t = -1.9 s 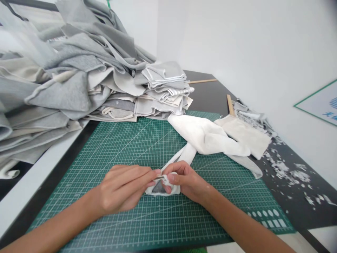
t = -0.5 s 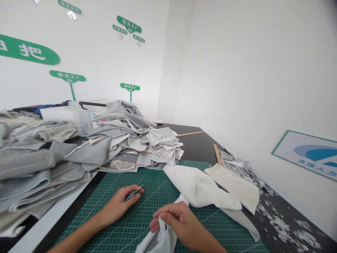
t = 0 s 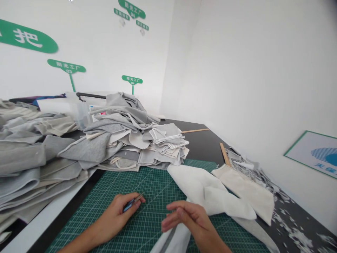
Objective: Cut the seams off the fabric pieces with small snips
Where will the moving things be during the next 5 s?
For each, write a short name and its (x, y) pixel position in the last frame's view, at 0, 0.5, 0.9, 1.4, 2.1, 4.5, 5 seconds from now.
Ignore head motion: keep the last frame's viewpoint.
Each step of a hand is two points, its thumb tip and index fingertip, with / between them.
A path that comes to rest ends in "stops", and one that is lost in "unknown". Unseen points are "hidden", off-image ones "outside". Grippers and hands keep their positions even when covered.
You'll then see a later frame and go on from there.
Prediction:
small blue-handled snips: (132, 203) (136, 205) (137, 208) (137, 210) (138, 210) outside outside
long white and grey fabric piece: (176, 235) (176, 235) (173, 232) (174, 229) (173, 233) (169, 236) (170, 232)
left hand: (141, 200)/(145, 200) (142, 206)/(146, 204) (140, 209)/(147, 206) (139, 212)/(147, 208) (139, 213)/(148, 204) outside outside
right hand: (176, 207)/(165, 209) outside outside outside outside outside outside

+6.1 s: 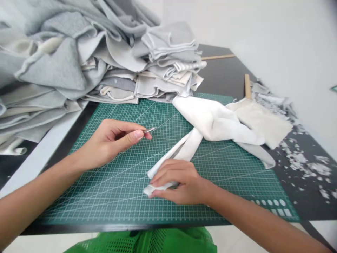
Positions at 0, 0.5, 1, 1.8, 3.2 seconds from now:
small blue-handled snips: (145, 131) outside outside (132, 182) (147, 178)
long white and grey fabric piece: (182, 152) (182, 156) (181, 160) (170, 149) (176, 148)
left hand: (141, 139)/(150, 138) outside outside (131, 188)/(148, 172) (139, 184)/(151, 166)

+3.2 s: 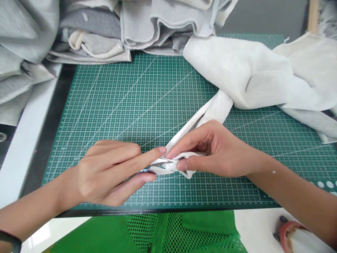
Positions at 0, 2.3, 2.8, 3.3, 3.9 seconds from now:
long white and grey fabric piece: (200, 123) (206, 110) (206, 111) (205, 112) (204, 113)
right hand: (178, 168)/(163, 159) (173, 153)/(179, 136) (175, 149)/(179, 138) (173, 153)/(179, 139) (171, 153)/(176, 142)

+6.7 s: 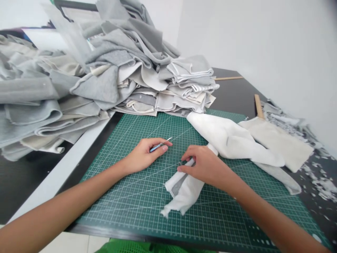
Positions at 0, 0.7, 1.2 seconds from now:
long white and grey fabric piece: (189, 184) (195, 181) (195, 181)
right hand: (179, 166)/(181, 162) (220, 150)/(217, 153) outside/(332, 177)

